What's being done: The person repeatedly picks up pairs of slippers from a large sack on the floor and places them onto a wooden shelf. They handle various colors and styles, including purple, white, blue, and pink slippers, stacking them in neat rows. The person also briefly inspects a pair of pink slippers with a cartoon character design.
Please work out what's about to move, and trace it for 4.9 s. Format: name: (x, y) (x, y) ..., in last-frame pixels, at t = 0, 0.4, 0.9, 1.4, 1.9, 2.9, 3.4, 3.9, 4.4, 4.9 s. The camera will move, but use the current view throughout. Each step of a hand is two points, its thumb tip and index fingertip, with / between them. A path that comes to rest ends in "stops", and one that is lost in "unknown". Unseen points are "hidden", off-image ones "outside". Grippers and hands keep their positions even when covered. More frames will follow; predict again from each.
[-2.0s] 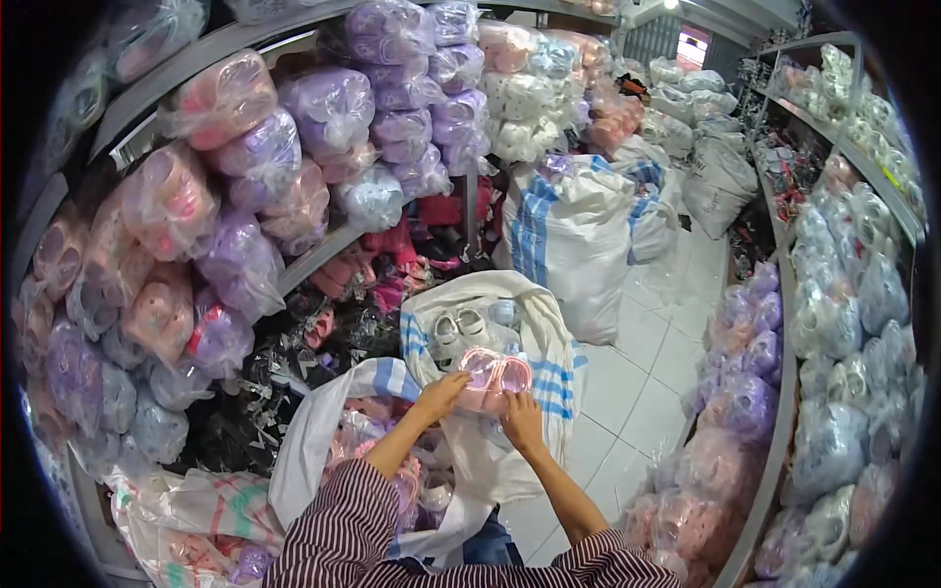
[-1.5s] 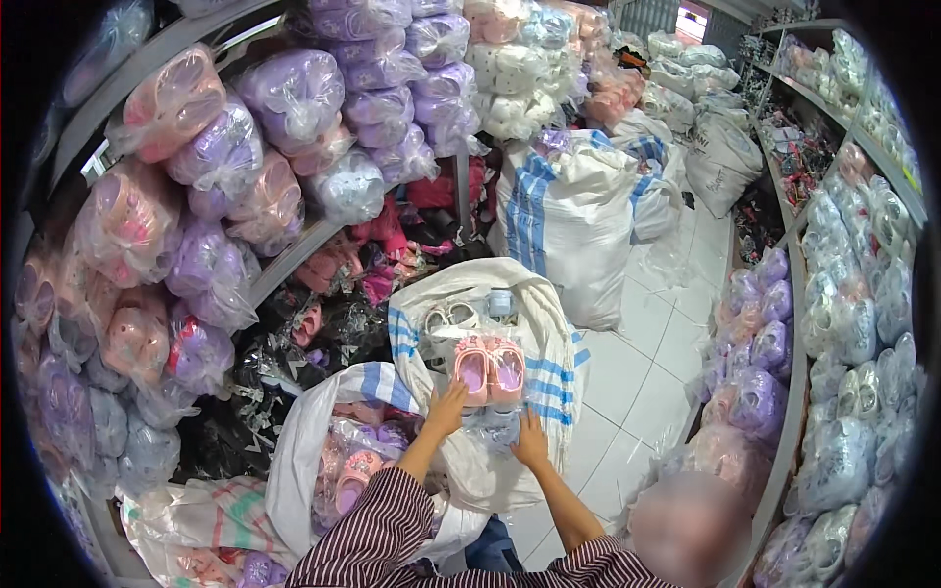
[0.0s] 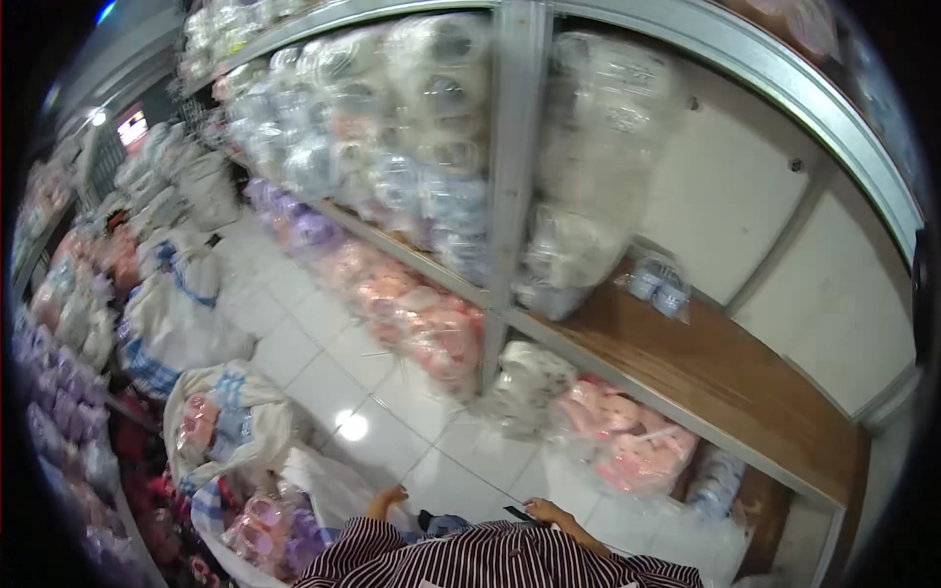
bagged pair of light blue slippers: (659, 284) (659, 284) (659, 284) (655, 287) (659, 299) (690, 295) (563, 307) (255, 363) (200, 432) (181, 405)
left hand: (413, 500)/(409, 495) (561, 498)/(566, 491) (642, 326)/(643, 297) (623, 312)/(635, 277) (624, 312)/(635, 280) (662, 297)/(654, 250) (524, 326)/(486, 251) (243, 409)/(206, 353) (214, 469)/(179, 436) (207, 443)/(179, 425)
right hand: (523, 508)/(523, 504) (601, 485)/(595, 480) (659, 333)/(673, 313) (654, 322)/(671, 301) (664, 321)/(685, 296) (730, 265)/(723, 253) (616, 212)/(601, 203) (277, 301)/(276, 268) (214, 406)/(209, 378) (211, 389)/(204, 373)

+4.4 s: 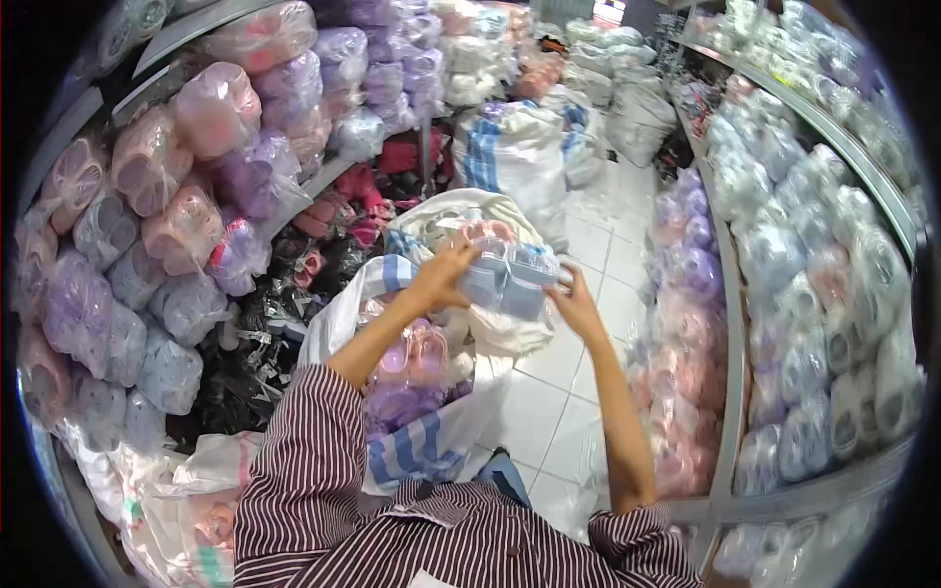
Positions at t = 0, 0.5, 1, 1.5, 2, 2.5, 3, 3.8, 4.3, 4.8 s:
bagged pair of light blue slippers: (509, 281) (496, 229) (505, 219) (514, 229) hidden hidden hidden hidden hidden hidden
cream woven sack with blue stripes: (473, 265) (473, 265) (479, 274) (501, 221) (492, 205) (480, 249) (478, 256) (449, 273) stops
white woven sack with green and red stripes: (188, 517) (188, 517) (188, 517) (188, 517) (188, 517) (188, 517) (188, 517) (188, 517) (241, 527) (243, 512)
left hand: (466, 303)/(483, 249) (472, 267)/(473, 228) (485, 244)/(493, 219) (508, 252)/(512, 226) (512, 266)/(510, 253) (458, 388)/(455, 383) (473, 493)/(466, 495) (452, 562)/(442, 560) (281, 535)/(265, 527) (224, 520)/(210, 510)
right hand: (545, 287)/(565, 264) (533, 254)/(541, 237) (539, 308)/(535, 316) (601, 233)/(600, 231) (537, 250)/(531, 240) (516, 351)/(507, 338) (498, 351)/(492, 326) (396, 494)/(391, 494) (288, 511)/(287, 502) (273, 493)/(275, 479)

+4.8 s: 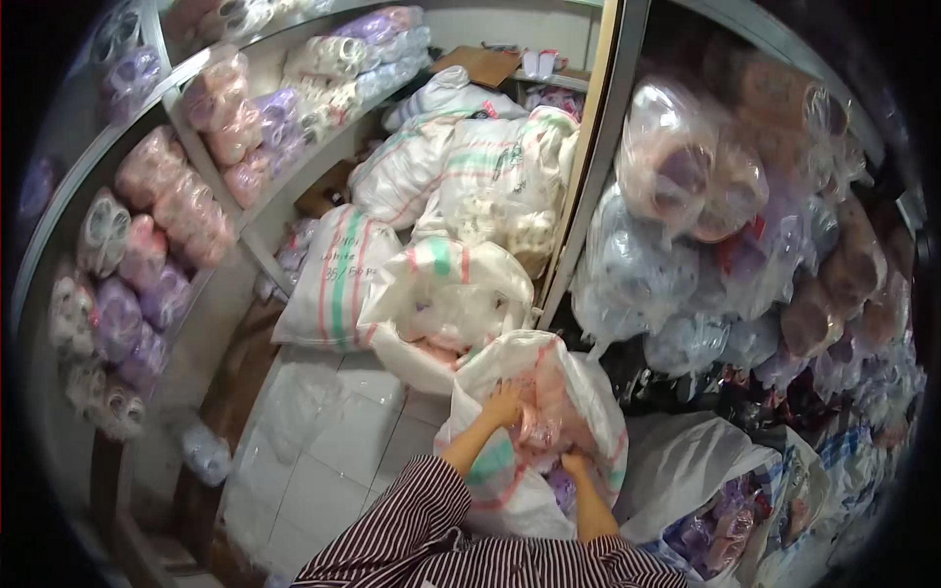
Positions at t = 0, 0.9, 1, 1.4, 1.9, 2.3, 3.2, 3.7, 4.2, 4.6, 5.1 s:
bagged pair of pink cartoon slippers with purple insoles: (543, 422) (506, 441) (510, 447) (517, 531) outside outside (552, 566) (570, 556) outside outside outside
white woven sack with green and red stripes: (532, 429) (506, 450) (501, 443) stops
left hand: (514, 412)/(513, 387) (471, 403)/(476, 398) (472, 404)/(477, 398) (488, 396)/(488, 381) (541, 491)/(558, 511) (513, 521)/(523, 542) (547, 514)/(558, 536) (550, 521)/(560, 543) (535, 527)/(539, 551) (534, 552)/(532, 576) (502, 541)/(491, 565)
right hand: (556, 445)/(565, 438) (550, 471)/(562, 462) (555, 471)/(566, 462) (600, 539)/(613, 539) outside/(640, 580) outside outside outside (427, 541)/(461, 530) (648, 536)/(678, 534) outside

